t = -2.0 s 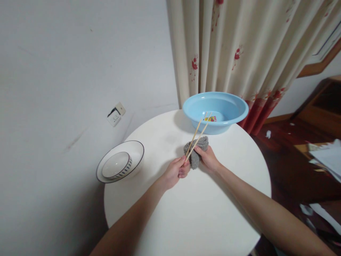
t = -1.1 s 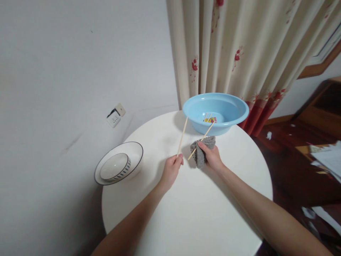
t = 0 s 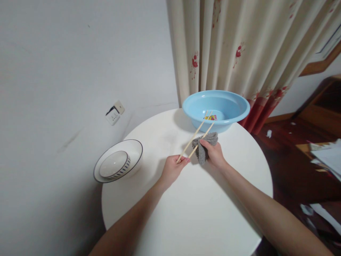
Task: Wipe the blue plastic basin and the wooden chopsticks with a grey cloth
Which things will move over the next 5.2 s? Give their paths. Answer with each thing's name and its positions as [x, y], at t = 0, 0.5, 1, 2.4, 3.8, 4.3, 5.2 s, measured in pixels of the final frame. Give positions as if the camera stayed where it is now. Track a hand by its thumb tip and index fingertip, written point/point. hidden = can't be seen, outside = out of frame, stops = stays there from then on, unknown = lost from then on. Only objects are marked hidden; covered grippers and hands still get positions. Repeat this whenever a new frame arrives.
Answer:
grey cloth: [204, 146] [199, 151] [198, 152] [206, 146] [222, 136] [214, 140] [215, 140]
wooden chopstick: [190, 142] [191, 142] [192, 142] [192, 142] [196, 146] [196, 146] [190, 142]
wooden chopstick: [201, 141] [199, 140] [197, 137] [203, 141] [206, 149] [206, 145] [206, 144]
left hand: [192, 159]/[188, 164] [192, 158]/[188, 164] [193, 159]/[190, 162] [195, 162]/[190, 165] stops
right hand: [199, 140]/[201, 139] [195, 145]/[196, 144] [191, 148]/[193, 148] [202, 141]/[203, 137] [220, 129]/[224, 128] [212, 133]/[214, 130] [215, 132]/[217, 129]

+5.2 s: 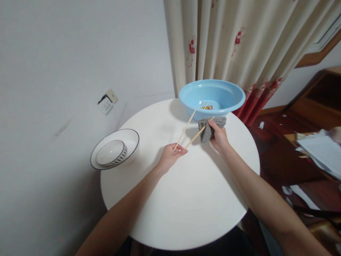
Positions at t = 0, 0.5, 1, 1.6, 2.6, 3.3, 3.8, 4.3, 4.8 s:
grey cloth: [209, 129] [208, 129] [194, 139] [198, 134] [199, 135] [198, 135] [198, 135] [215, 125] [208, 127]
right hand: [208, 121]/[211, 118] [207, 121]/[210, 119] [190, 134]/[190, 133] [196, 128]/[197, 127] [196, 129]/[198, 127] [195, 130]/[196, 128] [195, 129]/[196, 128] [215, 117]/[217, 116] [208, 120]/[211, 117]

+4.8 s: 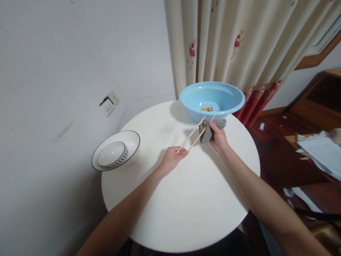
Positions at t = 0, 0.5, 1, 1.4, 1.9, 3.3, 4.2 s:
grey cloth: [209, 129] [198, 138] [215, 127] [205, 133] [203, 135] [197, 137] [196, 139]
wooden chopstick: [191, 134] [190, 133] [194, 141] [192, 134] [191, 132] [185, 129] [184, 129]
wooden chopstick: [201, 134] [196, 131] [201, 140] [199, 133] [198, 133] [196, 132] [193, 132]
left hand: [191, 152]/[186, 155] [191, 150]/[186, 153] [192, 156]/[188, 158] [188, 149]/[187, 154] [189, 149]/[189, 156] [187, 146]/[185, 154] [186, 145]/[185, 154]
right hand: [209, 122]/[211, 119] [193, 132]/[194, 131] [215, 119]/[217, 117] [203, 126]/[206, 123] [200, 128]/[202, 125] [193, 133]/[195, 132] [190, 135]/[191, 135]

